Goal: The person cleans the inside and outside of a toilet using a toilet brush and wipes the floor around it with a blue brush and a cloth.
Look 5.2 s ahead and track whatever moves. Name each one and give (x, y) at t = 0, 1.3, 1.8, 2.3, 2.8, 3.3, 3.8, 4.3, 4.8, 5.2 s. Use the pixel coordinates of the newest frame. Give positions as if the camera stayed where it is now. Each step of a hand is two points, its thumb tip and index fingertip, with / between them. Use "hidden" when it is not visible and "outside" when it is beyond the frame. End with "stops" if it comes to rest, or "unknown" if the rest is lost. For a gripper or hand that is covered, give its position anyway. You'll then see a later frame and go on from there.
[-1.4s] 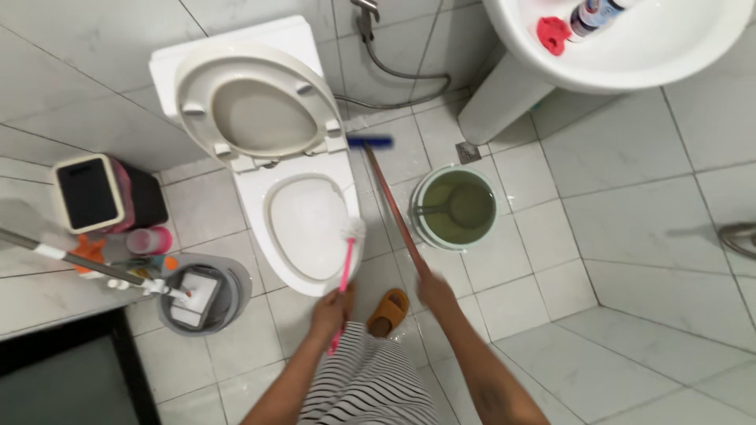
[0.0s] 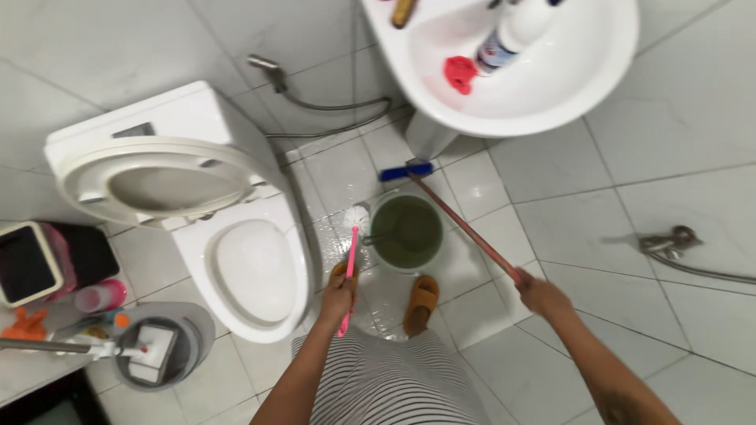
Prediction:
pink toilet brush with white bristles: (351, 264) (484, 190) (504, 182) (550, 203) (522, 217) (516, 234) (498, 245) (482, 278) (445, 277) (416, 284)
blue floor brush with long reddish handle: (468, 230) (545, 174) (567, 246) (590, 211) (556, 134) (576, 286) (581, 225) (538, 217) (506, 322) (501, 257)
left hand: (349, 279)/(350, 272) (479, 198)/(478, 200) (502, 193)/(498, 194) (549, 213)/(545, 214) (525, 231)/(525, 235) (516, 241)/(516, 248) (497, 254)/(496, 258) (481, 290)/(474, 287) (444, 288)/(441, 288) (414, 296)/(411, 290)
right hand: (518, 280)/(518, 265) (551, 229)/(556, 220) (577, 307)/(584, 296) (610, 271)/(611, 264) (576, 183)/(575, 175) (612, 349)/(611, 329) (581, 282)/(577, 278) (543, 265)/(541, 256) (526, 392)/(526, 377) (499, 303)/(497, 300)

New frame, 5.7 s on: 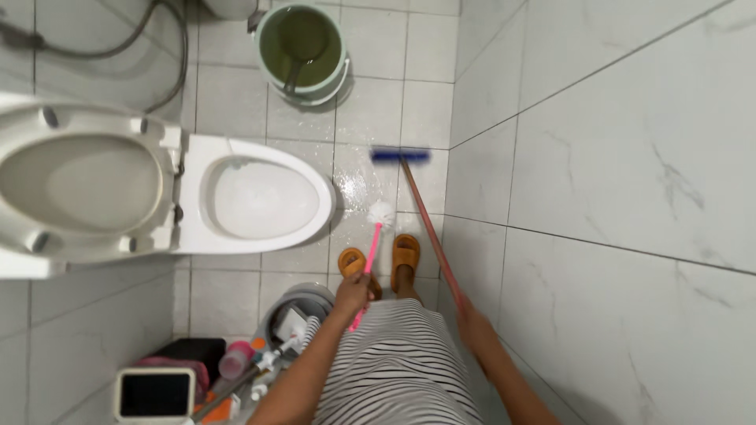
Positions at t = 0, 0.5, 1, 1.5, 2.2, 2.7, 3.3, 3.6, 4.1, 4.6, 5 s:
pink toilet brush with white bristles: (370, 260) (327, 372) outside outside outside outside outside outside outside outside outside
blue floor brush with long reddish handle: (432, 236) (423, 333) outside outside outside outside outside outside outside outside outside
left hand: (366, 275)/(370, 270) (327, 387)/(339, 388) outside outside outside outside outside outside outside outside outside
right hand: (459, 306)/(460, 291) (493, 397)/(501, 394) outside outside outside outside outside outside outside outside outside

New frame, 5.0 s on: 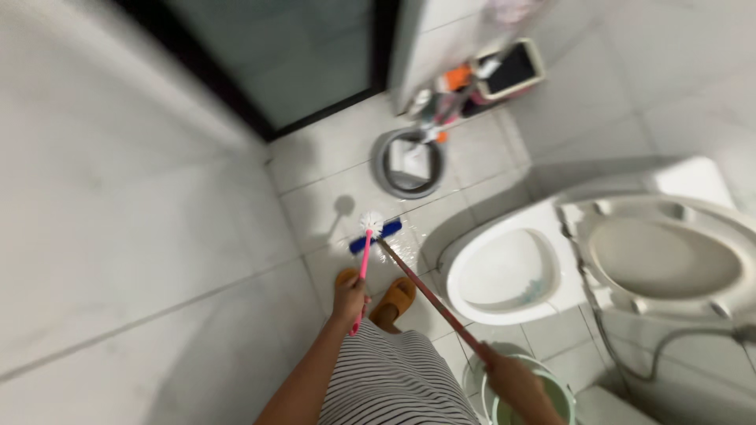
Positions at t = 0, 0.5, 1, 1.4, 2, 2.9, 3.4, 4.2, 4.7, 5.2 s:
pink toilet brush with white bristles: (364, 267) (405, 220) (416, 198) (421, 181) (452, 197) (491, 174) (520, 143) (538, 136) stops
blue floor brush with long reddish handle: (432, 297) (488, 237) (524, 227) (520, 234) (513, 282) (651, 137) (709, 97) outside outside outside
left hand: (362, 277)/(367, 278) (401, 233)/(402, 228) (409, 209)/(412, 209) (411, 191)/(414, 197) (440, 203)/(441, 202) (482, 182)/(481, 184) (511, 151)/(509, 157) (530, 142)/(527, 147) stops
right hand: (491, 364)/(485, 341) (542, 260)/(545, 258) (580, 250)/(576, 248) (561, 266)/(559, 265) (551, 325)/(547, 324) (706, 146)/(711, 146) (750, 100)/outside outside outside outside

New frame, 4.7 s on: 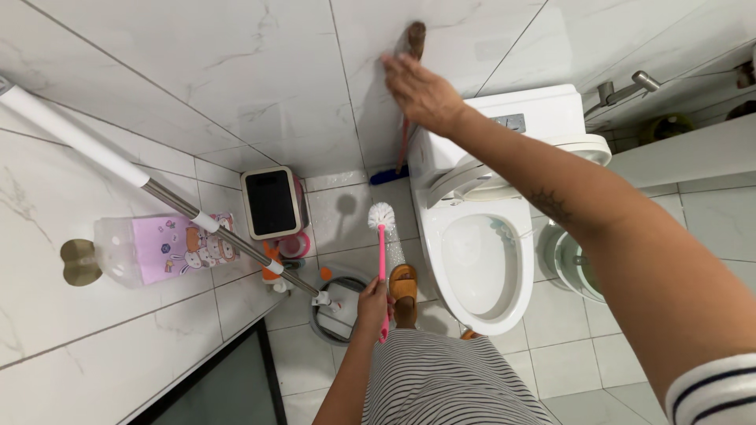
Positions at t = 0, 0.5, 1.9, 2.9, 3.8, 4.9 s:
pink toilet brush with white bristles: (382, 266) (382, 269) (382, 271) (379, 277) (380, 281) (388, 279)
blue floor brush with long reddish handle: (406, 125) (402, 121) (397, 123) (388, 132) (388, 146) (415, 118)
left hand: (383, 283)/(386, 274) (382, 285)/(386, 278) (382, 288)/(387, 282) (381, 292)/(388, 290) (382, 298)/(389, 294) (389, 296)/(393, 289)
right hand: (414, 102)/(390, 79) (409, 87)/(400, 70) (398, 94)/(377, 80) (384, 99)/(392, 88) (413, 110)/(420, 110) (424, 83)/(425, 69)

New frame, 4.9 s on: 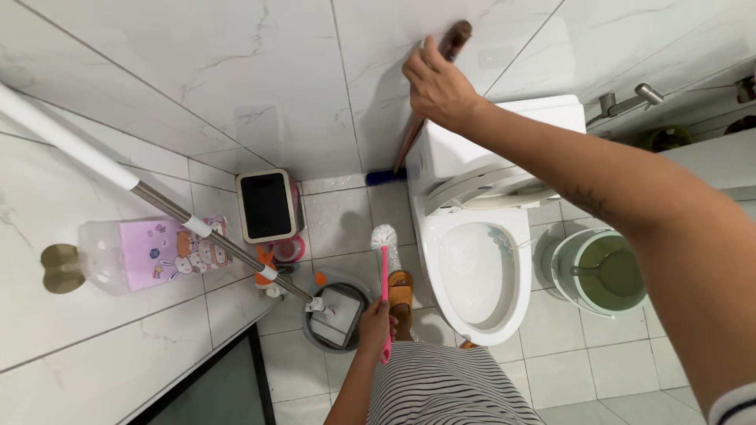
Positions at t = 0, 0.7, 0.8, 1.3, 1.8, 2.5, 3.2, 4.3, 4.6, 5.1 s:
pink toilet brush with white bristles: (385, 286) (423, 289) (438, 289) (497, 308) (492, 320) (479, 301) (473, 310) (476, 279) (503, 251) (542, 288)
blue floor brush with long reddish handle: (417, 123) (433, 163) stops
left hand: (385, 302)/(390, 296) (435, 307)/(440, 310) (455, 314)/(455, 316) (497, 336)/(484, 328) (483, 351)/(478, 344) (478, 356)/(475, 351) (471, 356)/(468, 352) (467, 355)/(467, 351) (468, 357)/(466, 351) (471, 360)/(467, 356)
right hand: (428, 89)/(430, 74) (445, 336)/(449, 326) (460, 349)/(464, 346) (507, 332)/(510, 322) (508, 353)/(504, 332) (493, 327)/(493, 317) (496, 346)/(493, 325) (486, 295)/(486, 283) (517, 265)/(511, 262) (580, 321)/(564, 303)

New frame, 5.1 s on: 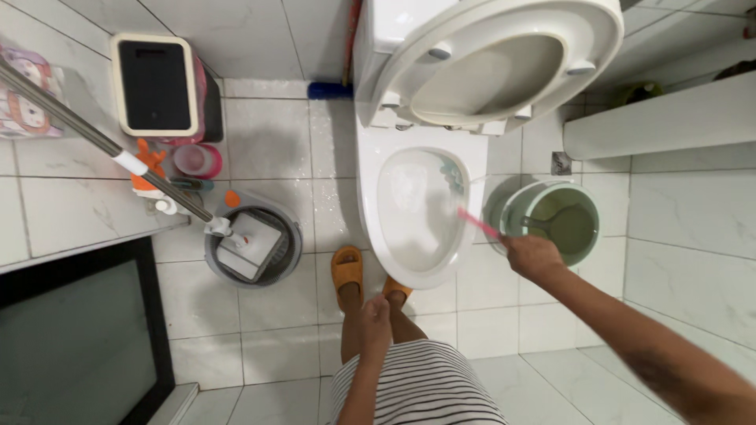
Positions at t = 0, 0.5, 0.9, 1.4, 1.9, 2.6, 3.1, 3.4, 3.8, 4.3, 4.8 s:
pink toilet brush with white bristles: (480, 224) (474, 258) (481, 186) (488, 205) (484, 202) (471, 213) (473, 229) (453, 208) (437, 253) (452, 269) (449, 303)
small clear plastic piece: (476, 179) (476, 179) (476, 179) (476, 179) (476, 179) (476, 179) (476, 179) (476, 179) (476, 179) (476, 179) (425, 198)
left hand: (386, 301)/(384, 298) (387, 302)/(387, 298) (386, 304)/(386, 299) (385, 306)/(386, 302) (386, 309)/(385, 305) (384, 311)/(383, 308) (380, 315)/(379, 312) (373, 318)/(372, 314) (369, 310)/(370, 314) (397, 269)/(393, 261) (432, 207)/(425, 210)
right hand: (516, 262)/(502, 243) (510, 273)/(495, 259) (509, 204)/(500, 196) (518, 212)/(508, 207) (508, 225)/(505, 217) (491, 234)/(483, 224) (482, 268)/(485, 243) (460, 247)/(464, 229) (445, 295)/(449, 274) (457, 310)/(464, 291) (451, 342)/(458, 335)

